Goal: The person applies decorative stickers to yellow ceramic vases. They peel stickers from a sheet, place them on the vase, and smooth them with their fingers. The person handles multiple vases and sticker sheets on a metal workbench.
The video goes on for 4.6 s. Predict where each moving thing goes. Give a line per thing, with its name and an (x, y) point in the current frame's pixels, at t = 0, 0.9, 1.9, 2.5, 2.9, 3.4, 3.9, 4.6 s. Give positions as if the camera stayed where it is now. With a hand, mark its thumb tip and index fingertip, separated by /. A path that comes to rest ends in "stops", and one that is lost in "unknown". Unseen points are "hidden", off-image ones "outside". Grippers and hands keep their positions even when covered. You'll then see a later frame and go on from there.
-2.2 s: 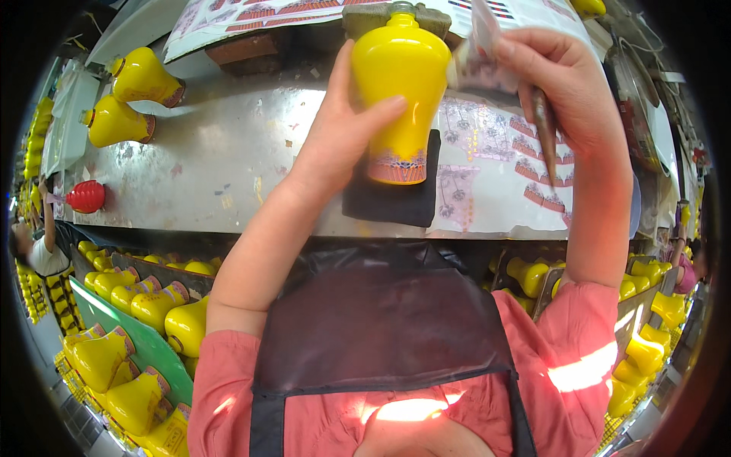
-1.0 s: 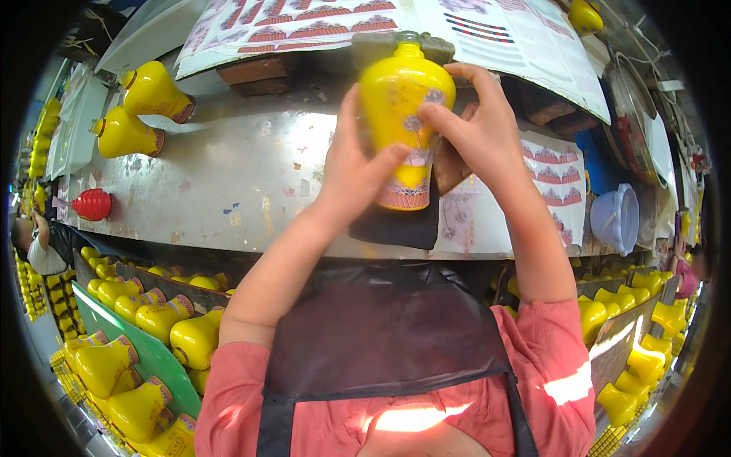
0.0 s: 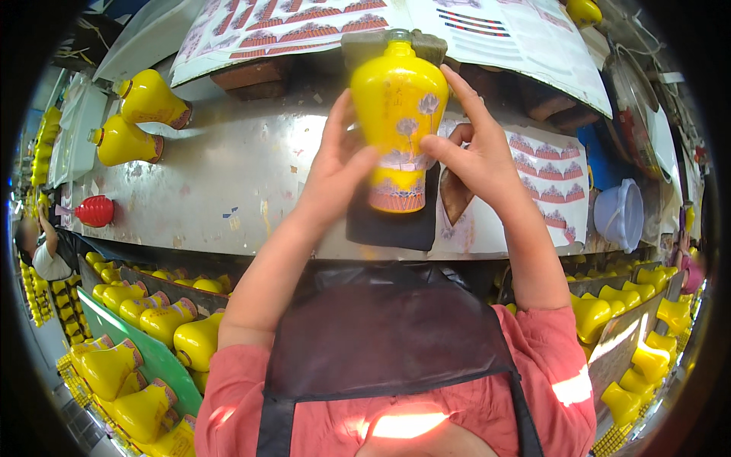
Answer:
brown flat scraper: (456, 192) (458, 154) (459, 212) (453, 210) (447, 213) stops
small grey cloth: (448, 128) (443, 126) (450, 139) (442, 143) stops
left hand: (372, 147)/(350, 94) (414, 145)/(379, 68) (403, 137)/(359, 64) (388, 133)/(355, 63) (345, 96)/(358, 60) (390, 76)/(384, 58) (364, 79)/(356, 50) (391, 144)/(348, 76)
right hand: (424, 142)/(444, 71) (416, 79)/(425, 65) (431, 139)/(440, 105) (426, 146)/(432, 103) (437, 135)/(438, 99) (414, 152)/(442, 99) (424, 146)/(440, 103) (421, 151)/(439, 99)

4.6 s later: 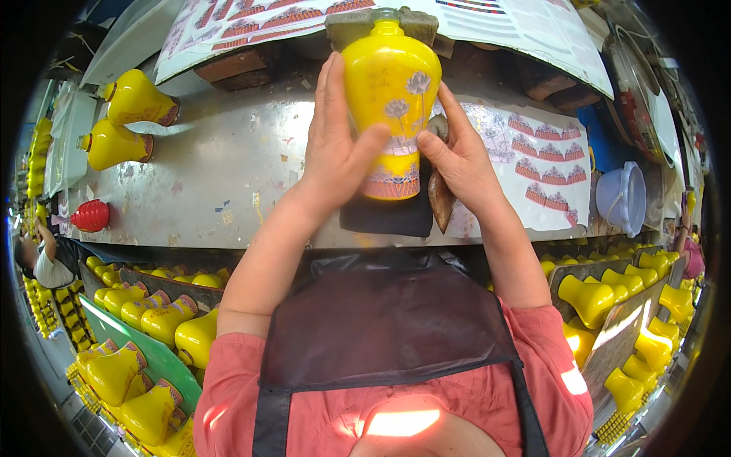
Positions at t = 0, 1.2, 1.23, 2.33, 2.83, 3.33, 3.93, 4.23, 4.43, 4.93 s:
brown flat scraper: (441, 199) (436, 201) (436, 201) (434, 144) (443, 145) (435, 61) (423, 161) (431, 194) (438, 192) (452, 183)
small grey cloth: (437, 127) (436, 127) (436, 127) (440, 54) (448, 49) (460, 85) (473, 135) (438, 130) (435, 130) (434, 144)
right hand: (415, 133)/(432, 79) (412, 137)/(436, 80) (412, 136)/(436, 80) (405, 92)/(386, 56) (411, 93)/(395, 50) (434, 47)/(426, 25) (445, 161)/(434, 137) (401, 136)/(441, 80) (403, 137)/(432, 74) (419, 131)/(432, 85)

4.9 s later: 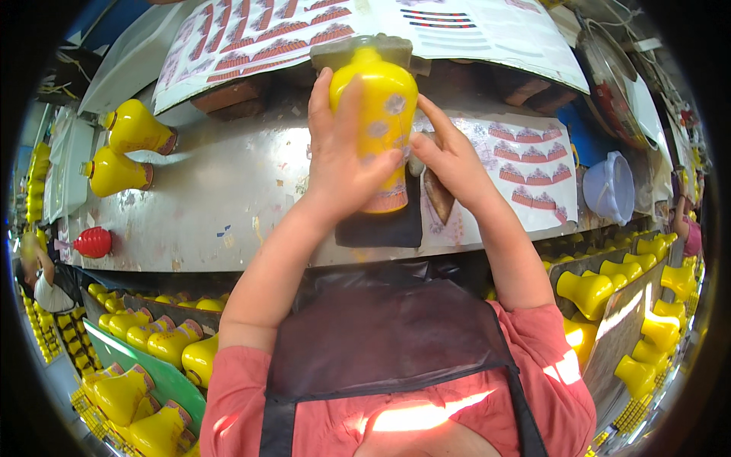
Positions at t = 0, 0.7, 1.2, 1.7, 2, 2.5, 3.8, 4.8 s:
yellow ceramic vase: (378, 126) (365, 116) (361, 124) (353, 105) (355, 110) (380, 125) stops
purple lotus flower sticker: (382, 128) (361, 116) (354, 118) (349, 101) (347, 107) (383, 122) (370, 124) (371, 125)
brown flat scraper: (439, 194) (415, 139) (389, 90) (387, 128) (386, 150) (383, 187) (428, 201) (421, 210)
small grey cloth: (418, 160) hidden hidden (369, 131) (388, 146) (427, 172) (419, 148) (414, 149)
left hand: (390, 150)/(355, 78) (377, 129)/(341, 69) (369, 127)/(328, 65) (315, 111)/(311, 68) (339, 109)/(321, 64) (365, 113)/(346, 70) (368, 147)/(319, 91) (371, 146)/(321, 95)
right hand: (403, 148)/(413, 104) (379, 129)/(407, 100) (391, 97)/(401, 80) (367, 169)/(380, 169) (371, 189)/(387, 189) (420, 190)/(407, 182) (402, 137)/(403, 104) (386, 154)/(402, 103)

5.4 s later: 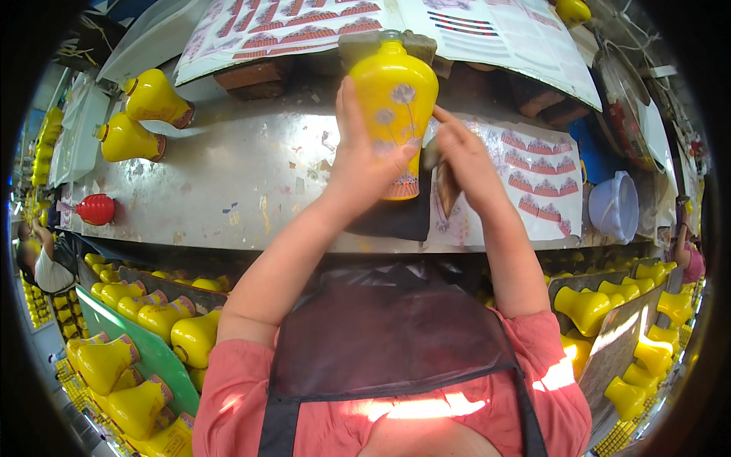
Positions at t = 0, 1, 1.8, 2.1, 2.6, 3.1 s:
purple lotus flower sticker: (392, 117) (394, 120) (386, 119) (392, 118) (405, 119) (415, 119)
brown flat scraper: (447, 189) (436, 111) (433, 118) (432, 73) (458, 104) (387, 185)
small grey cloth: (431, 154) hidden hidden hidden (469, 88) (426, 180)
left hand: (408, 149)/(345, 80) (378, 101)/(347, 65) (367, 97)/(350, 68) (406, 130)/(343, 71) (350, 90)/(356, 62) (351, 102)/(355, 66)
right hand: (437, 126)/(432, 107) (435, 121)/(450, 94) (432, 124)/(445, 102) (430, 77)/(446, 51) (441, 108)/(452, 92) (409, 189)/(402, 178)

